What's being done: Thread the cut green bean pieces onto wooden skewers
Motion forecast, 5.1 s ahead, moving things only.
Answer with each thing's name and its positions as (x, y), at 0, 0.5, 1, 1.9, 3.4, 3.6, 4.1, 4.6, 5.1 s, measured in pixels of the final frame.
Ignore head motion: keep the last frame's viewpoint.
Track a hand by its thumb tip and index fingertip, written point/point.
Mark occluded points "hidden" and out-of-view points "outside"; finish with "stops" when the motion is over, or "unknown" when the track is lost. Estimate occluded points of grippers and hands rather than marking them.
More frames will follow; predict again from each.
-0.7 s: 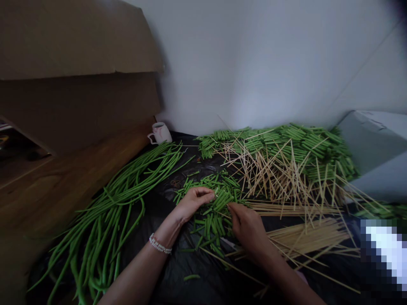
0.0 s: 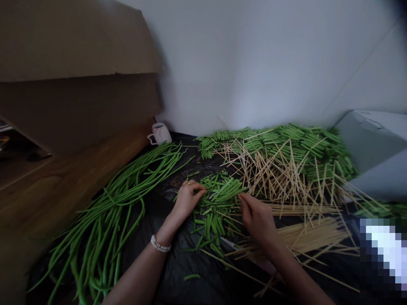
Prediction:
wooden skewer with green bean pieces: (231, 190) (228, 191) (227, 192) (222, 196) (221, 198) (221, 198) (221, 199) (221, 200) (220, 194)
cut green bean piece: hidden hidden hidden (208, 187) (212, 193) (212, 193) (213, 194) (214, 195) hidden
left hand: (206, 191)/(207, 191) (205, 195)/(207, 194) (206, 195)/(208, 193) (208, 188)/(208, 182) (212, 191)/(212, 189) (212, 192)/(212, 189) (212, 194)/(212, 192) (215, 196)/(214, 195) (207, 187)/(205, 184)
right hand: (242, 200)/(235, 197) (239, 202)/(233, 199) (238, 203)/(232, 200) (233, 207)/(226, 206) (232, 208)/(225, 211) (232, 209)/(225, 211) (232, 210)/(224, 211) (231, 210)/(224, 212) (236, 209)/(226, 201)

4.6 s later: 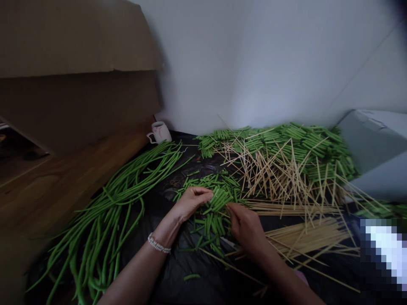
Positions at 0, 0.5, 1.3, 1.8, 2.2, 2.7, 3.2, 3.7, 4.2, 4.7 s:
wooden skewer with green bean pieces: (221, 200) (220, 193) (297, 138) (293, 158) hidden hidden hidden hidden hidden hidden
left hand: (215, 196)/(214, 195) (207, 186)/(205, 183) (181, 170)/(188, 168) (184, 172)/(191, 170) (192, 175)/(198, 175) (204, 182)/(205, 182) (205, 182)/(205, 181) stops
right hand: (231, 210)/(224, 211) (236, 209)/(226, 201) (282, 178)/(275, 176) (285, 178)/(290, 180) (254, 191)/(250, 191) (251, 211)/(250, 216) (296, 217)/(285, 213) (285, 234)/(266, 224) (283, 220)/(273, 220) (267, 214)/(264, 217)

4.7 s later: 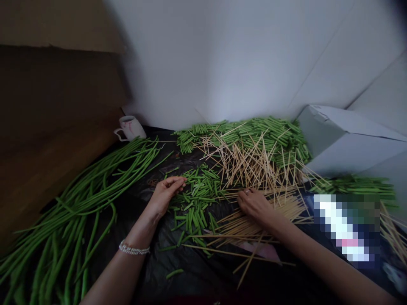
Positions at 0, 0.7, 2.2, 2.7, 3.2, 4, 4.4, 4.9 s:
wooden skewer: hidden (202, 194) hidden hidden (210, 175) (200, 189) stops
cut green bean piece: hidden hidden hidden hidden (182, 178) (188, 184) stops
left hand: (186, 180)/(186, 179) (166, 175)/(167, 173) (182, 185)/(185, 183) (181, 184)/(184, 182) (183, 181)/(183, 179) (187, 186)/(186, 181) (188, 186)/(186, 182) (191, 188)/(189, 183)
right hand: (243, 202)/(241, 205) (215, 201)/(205, 193) unknown

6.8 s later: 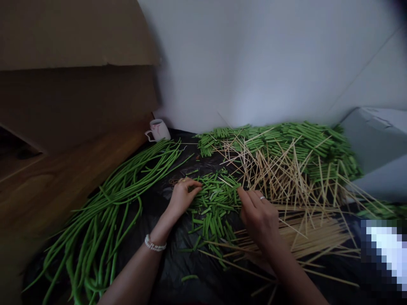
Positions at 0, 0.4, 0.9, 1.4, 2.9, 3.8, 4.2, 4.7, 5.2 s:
wooden skewer: (234, 188) (231, 189) (225, 194) (223, 195) (222, 197) (226, 192) (229, 190) (230, 190) (226, 192)
cut green bean piece: hidden hidden (204, 184) (206, 186) (210, 190) hidden hidden hidden hidden
right hand: (247, 200)/(237, 189) (244, 201)/(235, 190) (240, 205)/(229, 195) (238, 206)/(227, 195) (236, 209)/(225, 199) (239, 205)/(230, 195) (241, 203)/(232, 194) (242, 201)/(233, 192) (238, 204)/(229, 195)

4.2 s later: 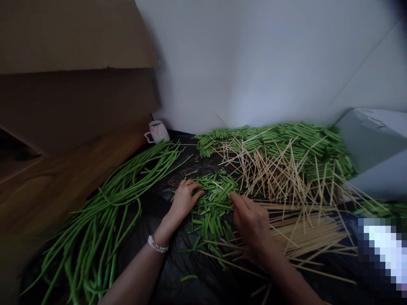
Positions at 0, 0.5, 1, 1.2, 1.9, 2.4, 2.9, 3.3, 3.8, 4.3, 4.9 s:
wooden skewer: (226, 191) (227, 190) (223, 193) (221, 195) (220, 196) (220, 196) (219, 197) (220, 197) (221, 195) (226, 190) (221, 195)
cut green bean piece: hidden hidden (204, 184) (202, 184) (205, 186) (205, 187) (207, 189) (207, 190) (216, 194) hidden hidden
left hand: (204, 192)/(205, 188) (209, 191)/(209, 191) (206, 186)/(206, 186) (205, 185)/(206, 182) (206, 189)/(206, 186) (206, 189)/(205, 186) (209, 190)/(207, 187) (209, 192)/(208, 189) (214, 193)/(214, 194) (211, 195)/(211, 195) (206, 186)/(209, 185)
right hand: (238, 203)/(229, 194) (240, 201)/(231, 193) (236, 204)/(227, 195) (235, 207)/(224, 198) (235, 208)/(223, 198) (235, 209)/(223, 199) (234, 209)/(223, 199) (234, 209)/(223, 199) (234, 207)/(225, 198) (239, 203)/(230, 194) (235, 208)/(224, 198)

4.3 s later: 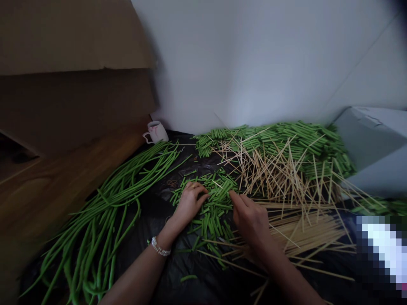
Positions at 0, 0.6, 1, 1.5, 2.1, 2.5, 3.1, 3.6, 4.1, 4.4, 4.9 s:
wooden skewer: (226, 190) (220, 195) (220, 195) (220, 195) (220, 197) (219, 197) (223, 191) (226, 188) (222, 191) stops
cut green bean piece: hidden (205, 186) (205, 186) (207, 186) (208, 189) (211, 191) hidden hidden hidden hidden hidden
left hand: (210, 195)/(211, 194) (205, 185)/(209, 185) (206, 186)/(210, 186) (207, 188)/(209, 188) (207, 189)/(207, 188) (211, 193)/(210, 192) (215, 194)/(215, 192) (222, 209)/(222, 208) (207, 187)/(209, 182) stops
right hand: (238, 202)/(229, 193) (235, 207)/(223, 197) (236, 207)/(224, 197) (234, 208)/(224, 198) (233, 209)/(223, 199) (232, 210)/(222, 200) (237, 203)/(228, 194) (240, 200)/(231, 191) (237, 203)/(227, 194) stops

